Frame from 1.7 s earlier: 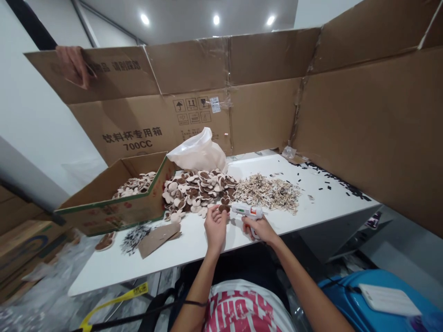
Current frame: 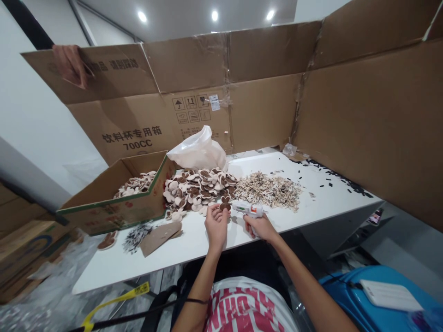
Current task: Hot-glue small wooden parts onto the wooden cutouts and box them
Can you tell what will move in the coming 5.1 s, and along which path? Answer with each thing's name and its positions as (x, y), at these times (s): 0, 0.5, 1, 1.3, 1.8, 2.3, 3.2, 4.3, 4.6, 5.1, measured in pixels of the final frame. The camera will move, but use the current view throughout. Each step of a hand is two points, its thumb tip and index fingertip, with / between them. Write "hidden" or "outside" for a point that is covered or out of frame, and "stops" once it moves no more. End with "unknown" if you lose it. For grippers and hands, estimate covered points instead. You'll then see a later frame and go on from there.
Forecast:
white hot glue gun: (252, 211) (258, 205) (273, 201) (276, 202) (277, 201) (276, 201) (278, 201) (268, 200) (265, 200) (259, 203)
brown bunny-shaped wooden cutout: (225, 205) (225, 205) (243, 220) stops
small pale wooden part: hidden hidden hidden hidden hidden (247, 193) (261, 197) (247, 195) (245, 203) (239, 209)
left hand: (227, 208)/(221, 207) (226, 208)/(219, 206) (244, 219)/(240, 219) (240, 202)/(241, 204) (250, 193)/(253, 191) (247, 194)/(247, 194) (260, 200)/(264, 197) (247, 197)/(249, 194) (245, 204)/(247, 203) (239, 207)/(239, 212)
right hand: (244, 218)/(247, 229) (249, 208)/(247, 216) (262, 200)/(260, 204) (266, 200)/(264, 204) (266, 199)/(263, 203) (261, 199)/(261, 200) (262, 197)/(264, 203) (252, 203)/(252, 203) (250, 206)/(250, 207) (245, 210)/(245, 211)

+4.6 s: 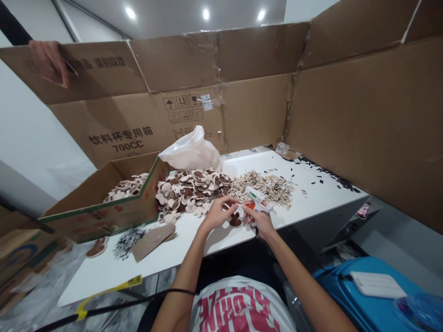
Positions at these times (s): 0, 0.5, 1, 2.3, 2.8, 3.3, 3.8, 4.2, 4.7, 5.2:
left hand: (239, 205)/(241, 204) (233, 208)/(233, 212) (236, 212)/(233, 212) (238, 213)/(240, 206) (238, 213)/(236, 211) (152, 210)/(153, 205) (175, 208)/(172, 205) (237, 212)/(240, 208) (236, 211)/(237, 212) (237, 212)/(238, 214)

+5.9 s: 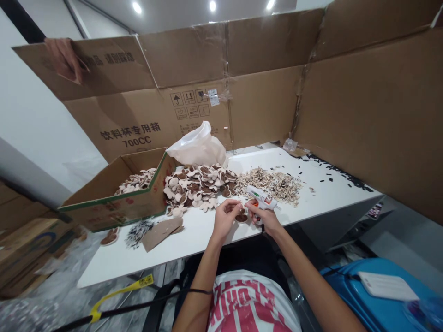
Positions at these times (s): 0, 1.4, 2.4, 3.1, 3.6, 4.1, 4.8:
white hot glue gun: (262, 199) (261, 200) (259, 200) (258, 200) (256, 200) (256, 200) (253, 202)
left hand: (244, 205)/(242, 204) (243, 208)/(244, 209) (244, 210)/(244, 212) (242, 211)/(241, 209) (241, 210)/(241, 210) (241, 209)/(240, 210) (238, 212)/(242, 211)

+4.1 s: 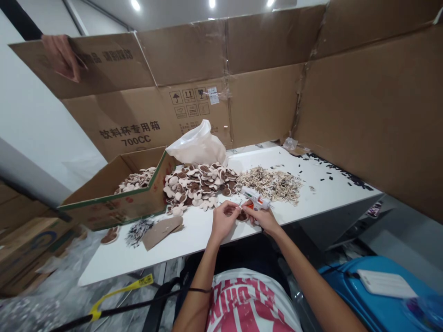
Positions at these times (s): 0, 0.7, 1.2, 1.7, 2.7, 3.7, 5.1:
left hand: (241, 208)/(239, 208) (238, 211)/(242, 210) (236, 211)/(242, 210) (235, 210)/(242, 211) (240, 215)/(244, 215) (244, 217)/(243, 216) (239, 211)/(232, 200)

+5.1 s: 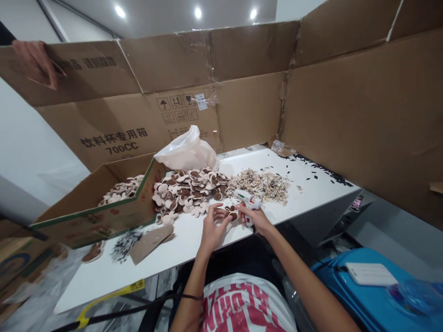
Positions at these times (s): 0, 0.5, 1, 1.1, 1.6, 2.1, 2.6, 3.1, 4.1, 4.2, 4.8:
white hot glue gun: (249, 201) (248, 202) (246, 201) (245, 201) (246, 201) (246, 201) (246, 200) (246, 200) (243, 208) stops
brown bunny-shaped wooden cutout: (231, 214) (229, 214) (227, 216) (227, 215) (231, 217) (231, 217) (232, 217) (233, 217) (212, 207) stops
left hand: (230, 216)/(223, 206) (236, 214)/(231, 208) (234, 214)/(232, 213) (234, 214)/(232, 213) (233, 214)/(233, 213) (234, 215)/(233, 212) (235, 214)/(233, 220) (235, 214)/(234, 219) (213, 207)/(210, 206) stops
right hand: (237, 206)/(238, 211) (237, 208)/(238, 211) (234, 209)/(235, 212) (234, 209)/(235, 212) (234, 208)/(234, 211) (234, 207)/(235, 211) (234, 207)/(235, 210) (235, 207)/(236, 210) (236, 211)/(237, 225) (236, 214)/(237, 226) (237, 218)/(239, 229)

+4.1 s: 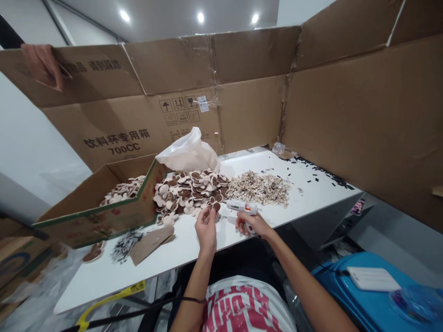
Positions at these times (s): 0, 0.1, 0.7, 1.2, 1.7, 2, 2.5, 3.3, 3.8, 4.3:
white hot glue gun: (244, 209) (243, 210) (243, 211) (244, 210) (244, 211) (242, 210) (244, 209) (251, 203) (256, 202) (256, 199)
brown bunny-shaped wooden cutout: (213, 208) (214, 209) (216, 208) (216, 208) (216, 208) (215, 208) (212, 206) (234, 215) (237, 209) (237, 206)
left hand: (214, 208)/(211, 207) (214, 209)/(211, 207) (216, 209)/(213, 208) (216, 209)/(213, 207) (216, 209)/(212, 207) (216, 209)/(212, 207) (212, 208)/(208, 206) (228, 214)/(228, 210) (221, 219)/(223, 218) (221, 213)/(223, 217)
right hand: (237, 213)/(238, 227) (237, 215)/(238, 228) (238, 220)/(240, 231) (239, 220)/(240, 232) (239, 219)/(240, 231) (238, 220)/(240, 231) (237, 216)/(236, 229) (238, 208)/(240, 213) (242, 203)/(244, 208) (242, 201)/(244, 206)

